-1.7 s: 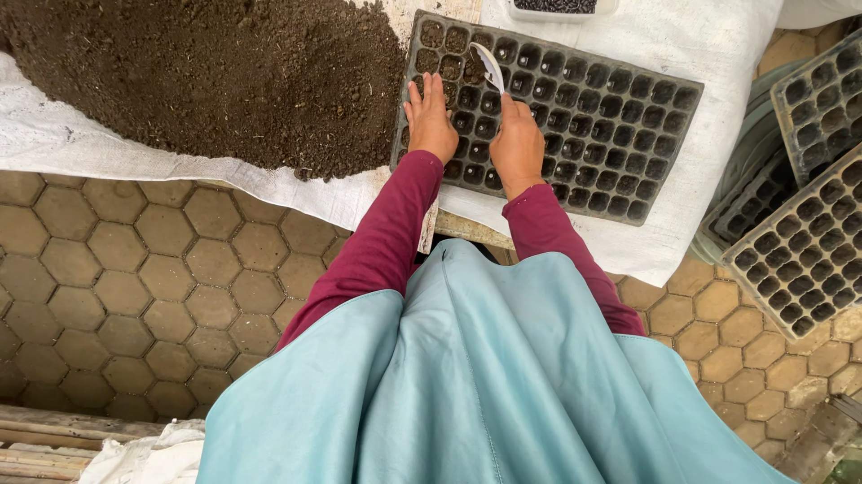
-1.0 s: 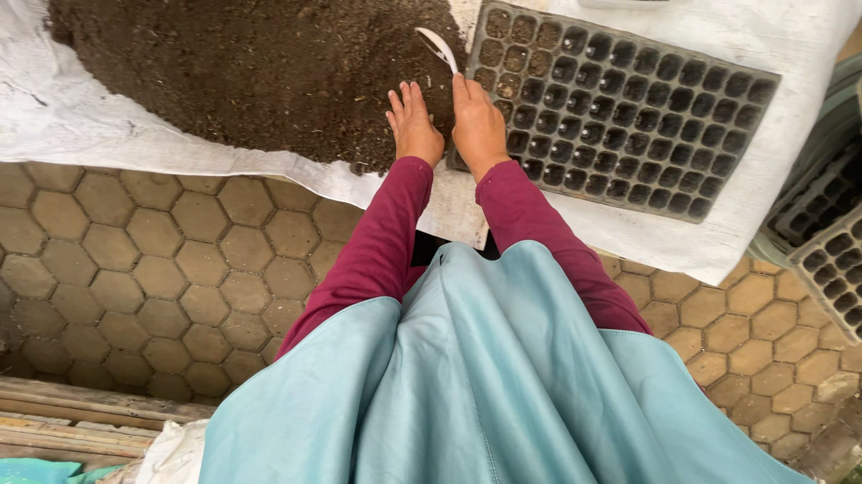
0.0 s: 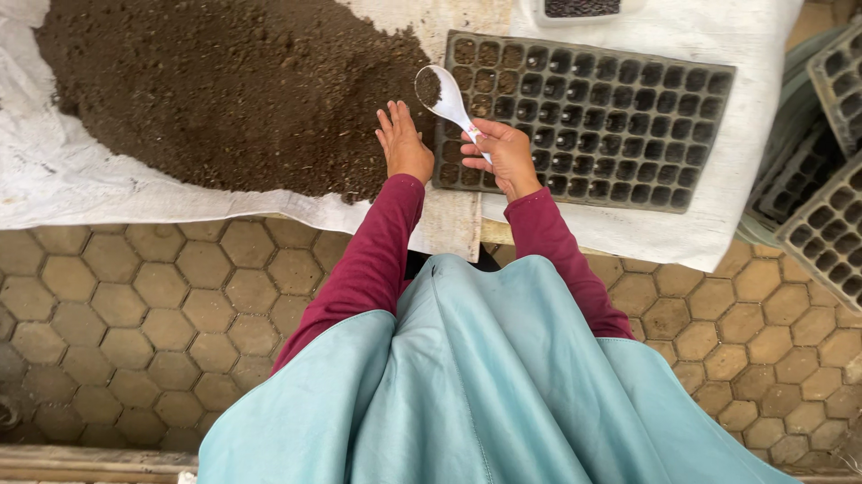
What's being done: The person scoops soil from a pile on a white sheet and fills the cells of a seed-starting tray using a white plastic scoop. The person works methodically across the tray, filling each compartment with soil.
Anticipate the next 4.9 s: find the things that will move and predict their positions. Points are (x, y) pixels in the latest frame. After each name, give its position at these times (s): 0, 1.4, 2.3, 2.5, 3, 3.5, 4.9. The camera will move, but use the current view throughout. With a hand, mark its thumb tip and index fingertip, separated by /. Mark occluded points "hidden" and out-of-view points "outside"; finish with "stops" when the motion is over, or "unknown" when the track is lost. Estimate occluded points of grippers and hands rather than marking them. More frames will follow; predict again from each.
white plastic scoop: (447, 100) (538, 54) (393, 106) (395, 120) (476, 87) (548, 63) (560, 56)
left hand: (416, 140)/(399, 102) (446, 147)/(429, 105) (382, 168)/(354, 139) (382, 162)/(355, 132) (424, 152)/(402, 113) (437, 147)/(416, 110) (448, 144)/(428, 103)
right hand: (478, 137)/(473, 123) (552, 110)/(554, 81) (425, 138)/(409, 117) (419, 140)/(415, 128) (505, 124)/(501, 109) (568, 99)/(568, 84) (577, 98)/(576, 80)

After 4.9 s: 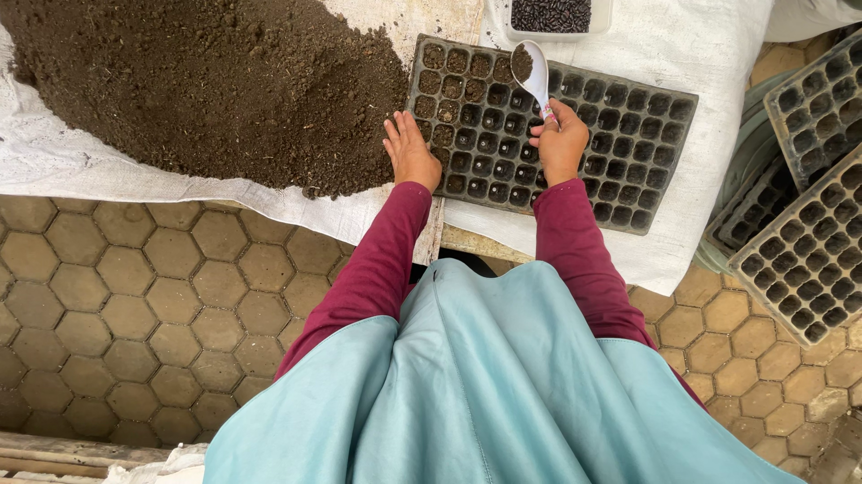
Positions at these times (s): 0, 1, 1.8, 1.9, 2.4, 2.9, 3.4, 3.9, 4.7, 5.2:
white plastic scoop: (535, 75) (515, 93) (420, 78) (401, 82) (393, 98) (477, 97) (529, 77) (496, 68) (501, 64) (496, 60)
left hand: (422, 152)/(403, 110) (430, 152)/(411, 109) (392, 150)/(369, 115) (383, 153)/(360, 118) (370, 152)/(346, 113) (403, 146)/(386, 106) (412, 147)/(395, 108) (406, 148)/(384, 110) stops
right hand: (549, 117)/(549, 100) (532, 147)/(528, 119) (451, 130)/(443, 107) (433, 127)/(422, 105) (419, 130)/(412, 114) (499, 137)/(497, 123) (544, 117)/(543, 97) (513, 108)/(513, 90) (516, 122)/(516, 96) (511, 113)/(510, 86)

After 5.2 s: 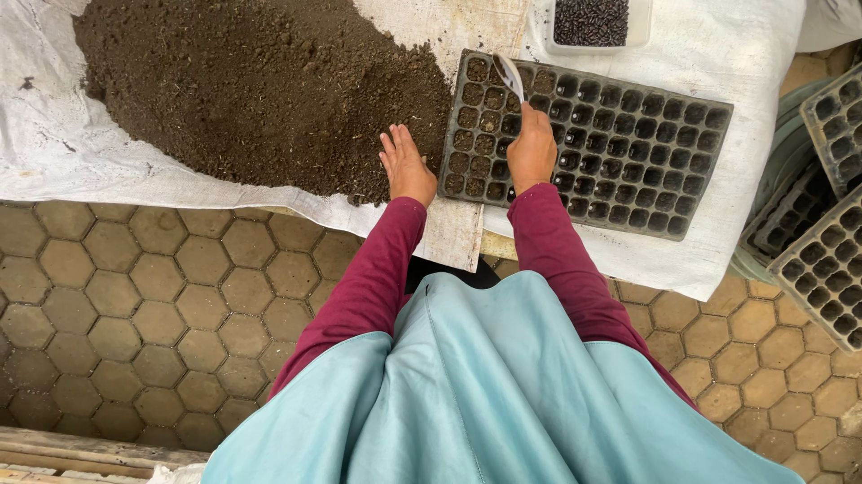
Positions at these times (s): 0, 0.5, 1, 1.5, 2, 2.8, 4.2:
white plastic scoop: (512, 77) (433, 106) (466, 132) (566, 107) (562, 104) (547, 111) (499, 119)
left hand: (420, 163)/(399, 126) (405, 164)/(384, 126) (428, 160)/(410, 120) (446, 162)/(430, 123) (443, 161)/(426, 121) (448, 161)/(434, 118) (433, 153)/(420, 113)
right hand: (527, 128)/(526, 102) (458, 146)/(449, 126) (490, 164)/(487, 152) (578, 144)/(580, 131) (577, 142)/(577, 130) (558, 162)/(559, 139) (518, 156)/(517, 143)

